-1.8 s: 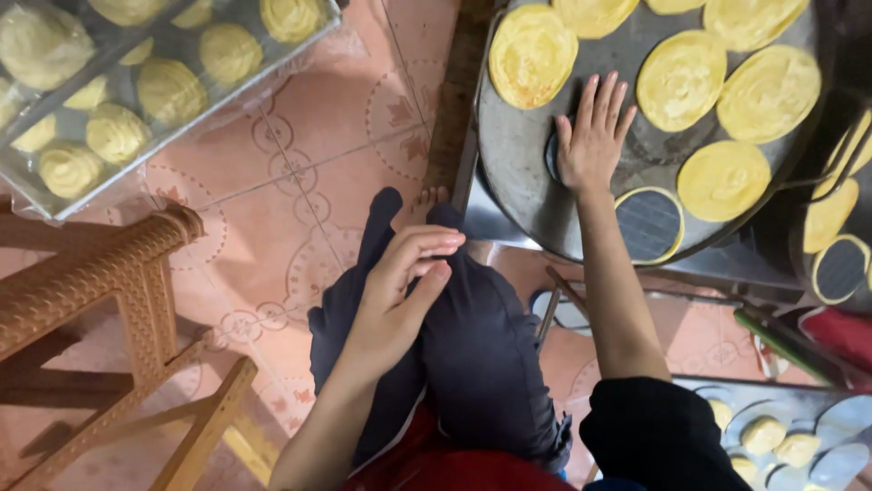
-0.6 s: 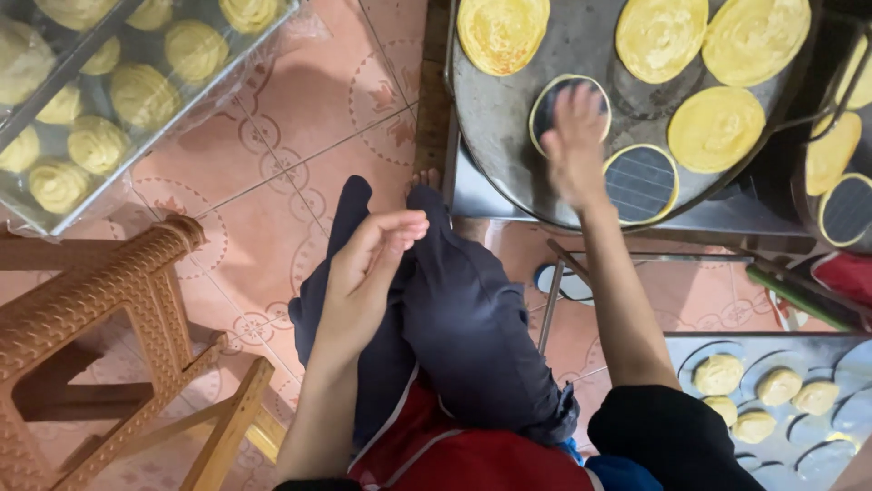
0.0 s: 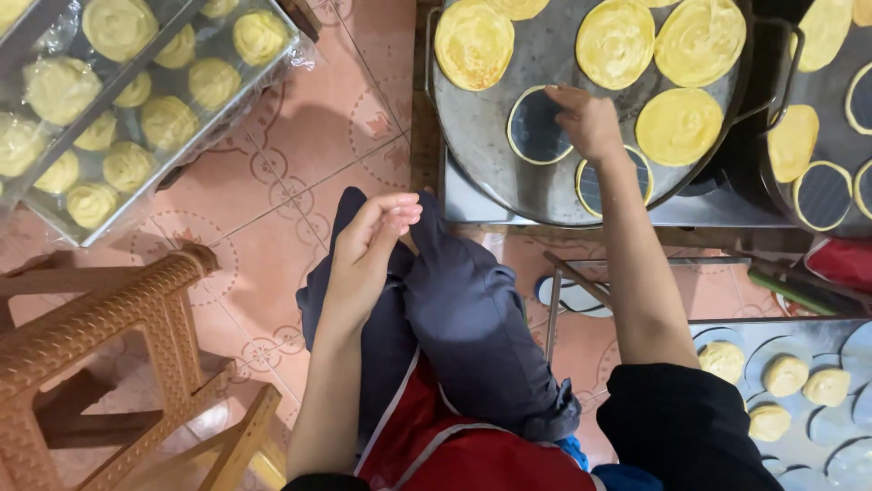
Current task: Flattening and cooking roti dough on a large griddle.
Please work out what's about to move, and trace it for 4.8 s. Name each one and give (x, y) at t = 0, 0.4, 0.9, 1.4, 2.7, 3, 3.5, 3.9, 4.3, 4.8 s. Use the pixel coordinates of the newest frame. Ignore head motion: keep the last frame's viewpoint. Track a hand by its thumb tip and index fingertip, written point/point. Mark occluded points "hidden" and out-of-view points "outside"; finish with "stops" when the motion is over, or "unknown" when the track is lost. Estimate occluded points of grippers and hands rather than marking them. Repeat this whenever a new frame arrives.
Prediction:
grey pressing disc with dough: (542, 125) (539, 178) (555, 184) stops
grey pressing disc with dough: (721, 360) (721, 360) (723, 356) (725, 353) (674, 319) (682, 321) (678, 317) (696, 303) (436, 180) (436, 167)
grey pressing disc with dough: (742, 403) (742, 403) (742, 403) (742, 403) (721, 405) (722, 398) (687, 381) (699, 397) (635, 212) (572, 91)
left hand: (399, 215)/(412, 198) (402, 214)/(414, 197) (424, 210)/(433, 194) (695, 335)/(706, 312) (623, 298)/(639, 283) (632, 294)/(645, 287) (630, 297)/(644, 288) (621, 287)/(632, 265) (389, 221)/(384, 191) (381, 194)/(384, 169)
right hand: (555, 126)/(544, 92) (539, 202)/(525, 168) (751, 330)/(761, 315) (770, 428)/(775, 420) (678, 403)/(763, 401) (689, 388)/(766, 405) (723, 395)/(709, 390) (729, 418)/(715, 408) (656, 241)/(644, 231) (586, 113)/(584, 100)

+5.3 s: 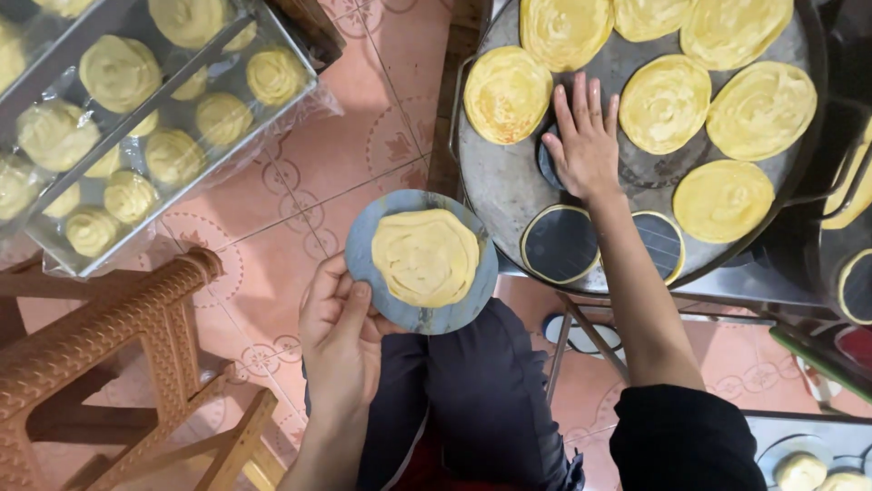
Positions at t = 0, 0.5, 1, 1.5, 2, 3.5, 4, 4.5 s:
grey pressing disc with dough: (421, 261) (429, 259) (432, 258) (431, 267) (426, 275) hidden (429, 148) (422, 199)
grey pressing disc with dough: (572, 157) (574, 160) (573, 158) (576, 155) (572, 156) (589, 113) stops
wooden-handled metal spatula: outside outside outside outside outside outside outside (832, 354)
right hand: (544, 133)/(567, 84) (545, 134)/(564, 88) (543, 132)/(562, 86) (535, 182)/(552, 139) (581, 175)/(570, 139) outside outside (818, 297)/(805, 272)

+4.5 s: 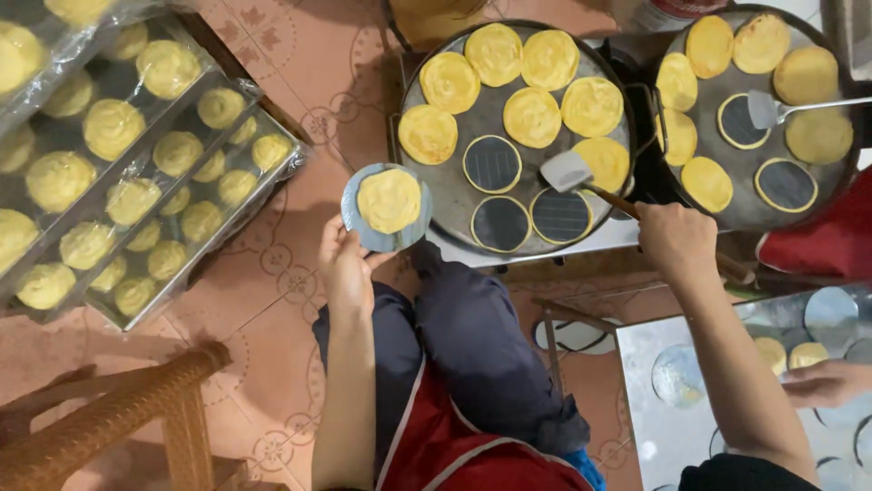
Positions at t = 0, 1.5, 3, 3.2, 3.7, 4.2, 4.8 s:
grey pressing disc with dough: (387, 206) (385, 217) (368, 210) (370, 209) (369, 209) (371, 211) (401, 205)
wooden-handled metal spatula: (606, 196) (562, 138) (526, 157) (506, 162) (586, 108) (568, 106) (623, 144)
yellow roti: (531, 117) (518, 68) hidden hidden hidden hidden hidden
yellow roti: (550, 59) (550, 59) (550, 59) (550, 59) (550, 59) (543, 33) (530, 63)
left hand: (354, 230)/(359, 212) (347, 235)/(353, 218) (332, 230)/(337, 214) (332, 230)/(338, 212) (334, 230)/(339, 212) (334, 231)/(341, 215) (362, 222)/(369, 204)
right hand: (649, 220)/(638, 211) (585, 179)/(589, 161) (551, 166)/(549, 150) (552, 182)/(547, 164) (624, 119)/(626, 118) (568, 169)/(572, 148) (639, 169)/(640, 161)

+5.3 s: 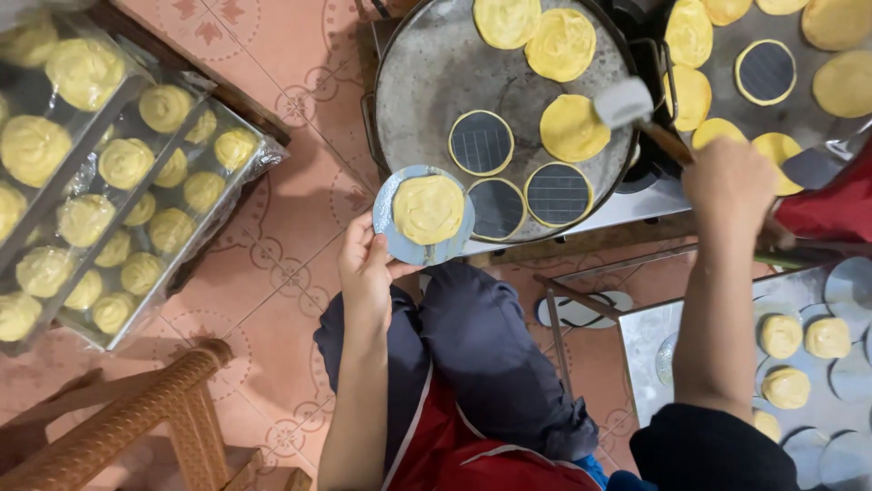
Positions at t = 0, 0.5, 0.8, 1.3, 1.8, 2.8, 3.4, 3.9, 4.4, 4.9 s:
grey pressing disc with dough: (424, 214) (430, 214) (428, 211) (428, 210) (425, 216) (404, 217) (403, 215) (355, 211) (345, 213) (360, 224)
grey pressing disc with dough: (481, 143) (481, 143) (481, 143) (481, 143) (481, 143) (481, 143) (481, 143) (481, 143) (481, 143) (465, 136)
wooden-handled metal spatula: (659, 136) (661, 198) (611, 167) (663, 185) (653, 95) (598, 54) (613, 72) hidden hidden hidden
yellow roti: (507, 18) (507, 18) (507, 18) (507, 18) (507, 18) (515, 13) (547, 28) (536, 35) stops
yellow roti: (560, 45) (560, 45) (560, 45) (560, 45) (570, 45) (589, 72) stops
yellow roti: (574, 128) (574, 128) (573, 87) (598, 139) stops
left hand: (381, 231)/(389, 209) (387, 231)/(396, 211) (386, 229)/(393, 208) (387, 226)/(395, 205) (383, 231)/(390, 211) (363, 234)/(370, 212) (360, 234)/(367, 212) (321, 237)/(321, 217) (309, 241)/(310, 221) (317, 252)/(319, 230)
right hand: (694, 157)/(709, 170) (691, 213)/(695, 220) (637, 214)/(644, 198) (686, 252)/(682, 235) (683, 146)/(677, 123) (636, 93)/(626, 80) (641, 111)/(637, 91) unknown

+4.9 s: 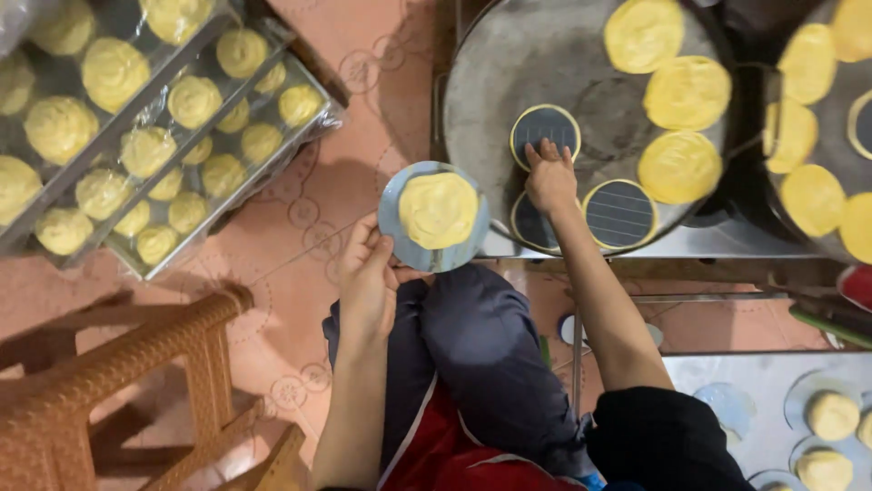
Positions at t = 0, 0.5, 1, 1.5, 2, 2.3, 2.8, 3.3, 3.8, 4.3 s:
grey pressing disc with dough: (435, 215) (440, 198) (508, 193) (586, 127) (571, 133) (570, 130) (562, 125) (565, 131) (558, 137) (553, 127)
grey pressing disc with dough: (545, 138) (503, 168) stops
left hand: (386, 234)/(392, 212) (394, 220)/(402, 200) (457, 213)/(463, 193) (454, 215)/(463, 201) (447, 207)/(455, 193) (449, 206)/(456, 193) (449, 209)/(456, 196) (441, 220)/(449, 207) (434, 222)/(441, 211) (435, 220)/(441, 210)
right hand: (538, 173)/(528, 145) (522, 193)/(500, 175) (581, 182)/(510, 176) (577, 143)/(580, 119) (549, 117)/(575, 80) (548, 114)/(571, 77) (540, 106)/(564, 72) (529, 166)/(549, 128) (552, 158)/(541, 126) (554, 149)/(540, 114)

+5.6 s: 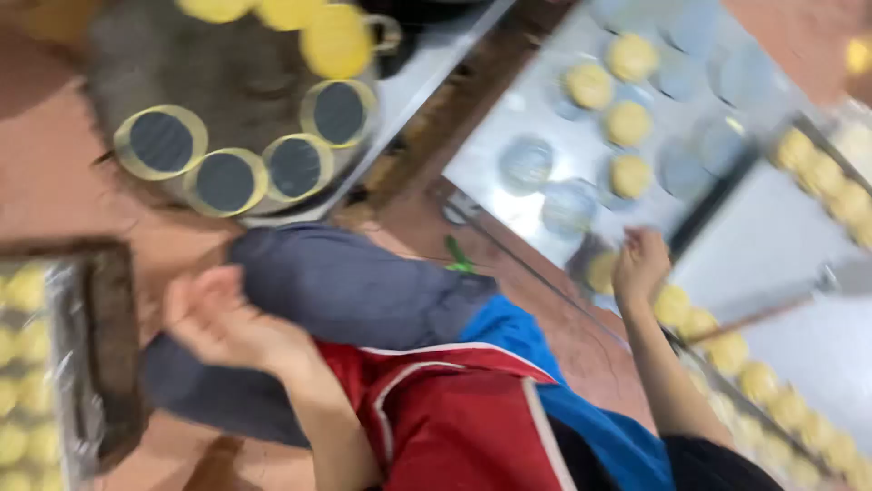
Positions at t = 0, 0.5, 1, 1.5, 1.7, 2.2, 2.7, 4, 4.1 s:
grey pressing disc with dough: (628, 177) (616, 185) (640, 182) (420, 208) (369, 235) (270, 290) (86, 378) (97, 346) (106, 342)
grey pressing disc with dough: (627, 123) (627, 123) (627, 123) (641, 144) (635, 148) (541, 189) (295, 170) (232, 132) (231, 131)
left hand: (219, 278)/(206, 267) (591, 180)/(586, 169) (604, 173)/(613, 161) (385, 215)/(385, 187) (339, 248)/(333, 218) (243, 316)/(230, 280) (76, 411)/(56, 385) (86, 372)/(84, 348) (91, 370)/(90, 348)
right hand: (631, 232)/(631, 227) (657, 178)/(659, 171) (709, 157)/(688, 142) (652, 119)/(662, 111) (653, 133)/(657, 128) (540, 222)/(531, 205) (327, 197)/(311, 175) (210, 136)/(189, 98) (210, 135)/(188, 98)

